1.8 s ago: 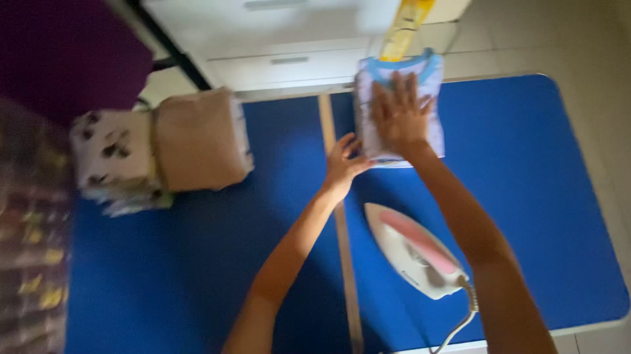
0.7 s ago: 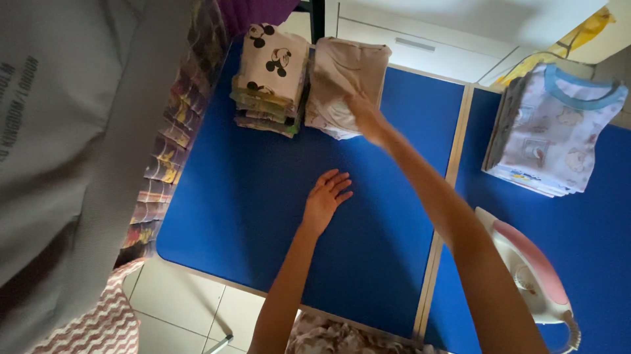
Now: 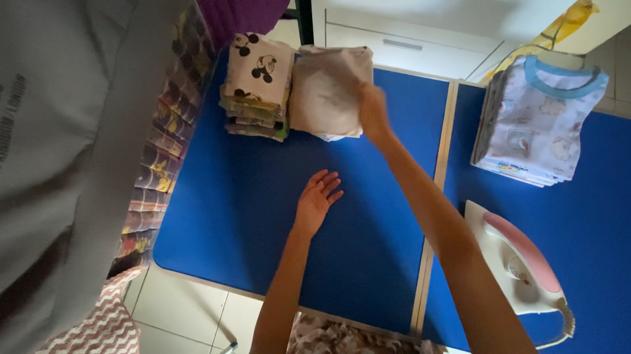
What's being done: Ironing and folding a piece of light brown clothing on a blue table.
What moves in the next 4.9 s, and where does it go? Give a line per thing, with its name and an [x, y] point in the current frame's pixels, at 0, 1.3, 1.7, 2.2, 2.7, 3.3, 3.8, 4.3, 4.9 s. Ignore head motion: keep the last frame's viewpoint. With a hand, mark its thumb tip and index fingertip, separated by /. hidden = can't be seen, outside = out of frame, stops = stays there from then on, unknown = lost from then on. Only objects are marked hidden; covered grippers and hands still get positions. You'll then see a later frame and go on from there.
light brown garment: [330, 93] [412, 225] [393, 219] [366, 225] [361, 228] [374, 229] [368, 230] stops
white and pink iron: [516, 261] [516, 261] [516, 261] [516, 261] [508, 256] [539, 244] [430, 238] [436, 230] [427, 225]
left hand: [319, 183]/[327, 171] [369, 202]/[378, 204] [305, 188]/[321, 188] [257, 194]/[257, 193] [284, 207]/[269, 191] [298, 202]/[288, 189] [296, 181]/[284, 186] [291, 185]/[280, 193] [290, 186]/[280, 191]
right hand: [363, 86]/[357, 107] [421, 218]/[403, 182] [464, 196]/[425, 183] [447, 225]/[461, 202] [532, 228]/[536, 242] [576, 244]/[559, 269] [416, 223]/[429, 234] [420, 216]/[428, 220] [405, 217]/[425, 227]

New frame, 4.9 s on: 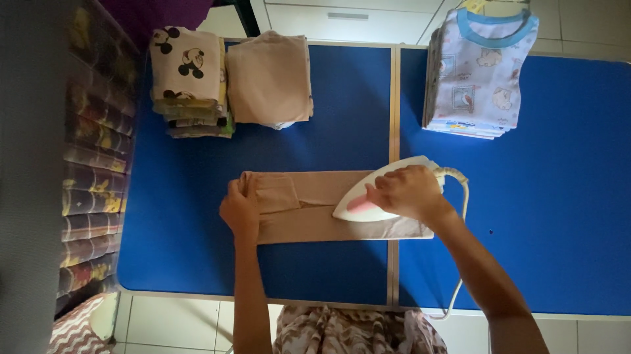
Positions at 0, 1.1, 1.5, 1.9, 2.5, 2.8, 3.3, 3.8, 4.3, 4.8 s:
white and pink iron: [391, 193] [353, 183] [347, 182] [385, 190] [410, 194] [401, 187] [379, 187] [357, 187] [344, 182] [342, 183]
right hand: [369, 189]/[389, 195] [328, 168]/[346, 177] [322, 164]/[341, 176] [379, 181]/[368, 169] [390, 192]/[405, 193] [383, 171]/[402, 180] [357, 173]/[375, 181] [332, 171]/[347, 181] [320, 164]/[337, 178] [315, 164]/[333, 176]

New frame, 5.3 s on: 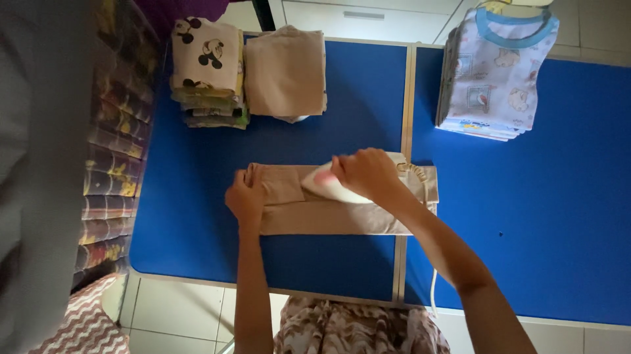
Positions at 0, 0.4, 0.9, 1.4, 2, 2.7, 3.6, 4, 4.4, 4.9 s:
light brown garment: [340, 206] [341, 203] [341, 202] [342, 201] [341, 202] [339, 206] [334, 212] [340, 190] [339, 191] [343, 200]
white and pink iron: [356, 179] [371, 176] [395, 178] [415, 177] [402, 185] [356, 178] [371, 200] [329, 219] [356, 219] [423, 229]
right hand: [333, 159]/[350, 174] [351, 150]/[366, 169] [382, 150]/[395, 173] [411, 148]/[424, 171] [392, 167]/[393, 161] [331, 166]/[346, 165] [356, 195]/[367, 196] [305, 218]/[316, 215] [333, 215]/[346, 218] [412, 222]/[420, 226]

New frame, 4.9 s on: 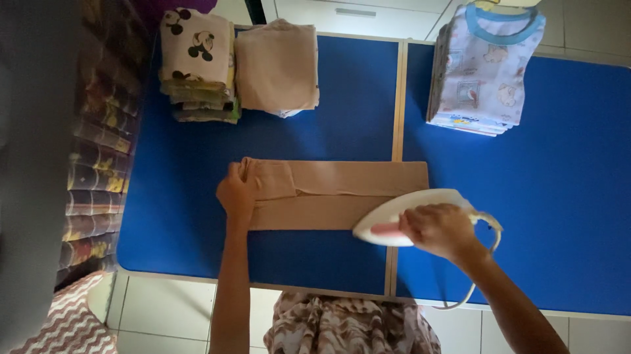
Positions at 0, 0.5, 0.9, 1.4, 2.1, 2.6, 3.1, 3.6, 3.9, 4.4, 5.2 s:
white and pink iron: [414, 219] [392, 216] [369, 213] [310, 219] [379, 214] [395, 214] [348, 212] [313, 215] [356, 211] [393, 214] [329, 214]
right hand: [403, 213]/[411, 217] [373, 218]/[385, 219] [346, 209]/[368, 216] [282, 223]/[294, 216] [370, 216]/[359, 204] [380, 222]/[388, 216] [317, 215]/[340, 214] [282, 223]/[297, 216] [336, 213]/[336, 207] [393, 211]/[377, 196] [306, 214]/[317, 211]

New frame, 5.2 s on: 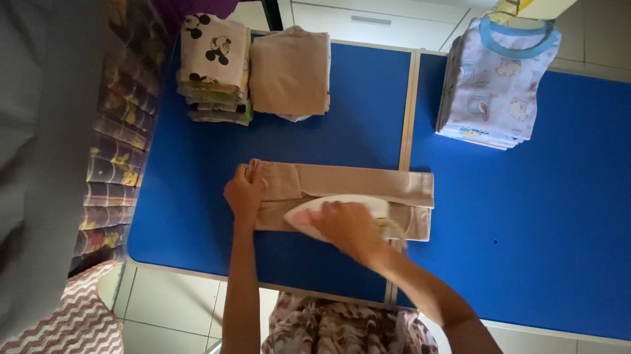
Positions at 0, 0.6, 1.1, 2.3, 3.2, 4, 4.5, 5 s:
light brown garment: [341, 192] [342, 191] [342, 199] [340, 200] [337, 201] [331, 200] [343, 203] [373, 200]
white and pink iron: [338, 217] [344, 215] [397, 225] [393, 188] [366, 180] [375, 186] [410, 194] [446, 193]
left hand: [259, 166]/[250, 172] [259, 166]/[251, 177] [261, 173]/[251, 170] [259, 169]/[250, 172] [307, 187]/[282, 166] [296, 189]/[280, 167] [315, 195]/[296, 172] [343, 194]/[330, 169]
right hand: [316, 216]/[327, 214] [320, 215]/[331, 214] [388, 224]/[378, 212] [373, 174]/[393, 183] [341, 168]/[365, 173] [369, 179]/[353, 164] [397, 183]/[412, 191] [442, 175]/[451, 177]

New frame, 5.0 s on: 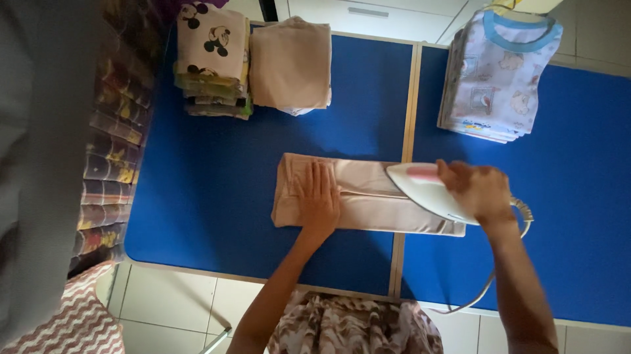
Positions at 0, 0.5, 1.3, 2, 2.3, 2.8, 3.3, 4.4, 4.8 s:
white and pink iron: [442, 189] [389, 190] [310, 177] [329, 212] [313, 191] [322, 200] [315, 187] [312, 187] [307, 174]
left hand: [338, 190]/[325, 165] [284, 189]/[282, 180] [284, 197]/[277, 188] stops
right hand: [437, 170]/[446, 172] [394, 189]/[402, 157] [292, 165]/[287, 139] [312, 210]/[307, 179] [307, 190]/[294, 173] [307, 196]/[303, 171] [299, 183]/[296, 156] [293, 172]/[288, 152] [286, 154]/[284, 135]

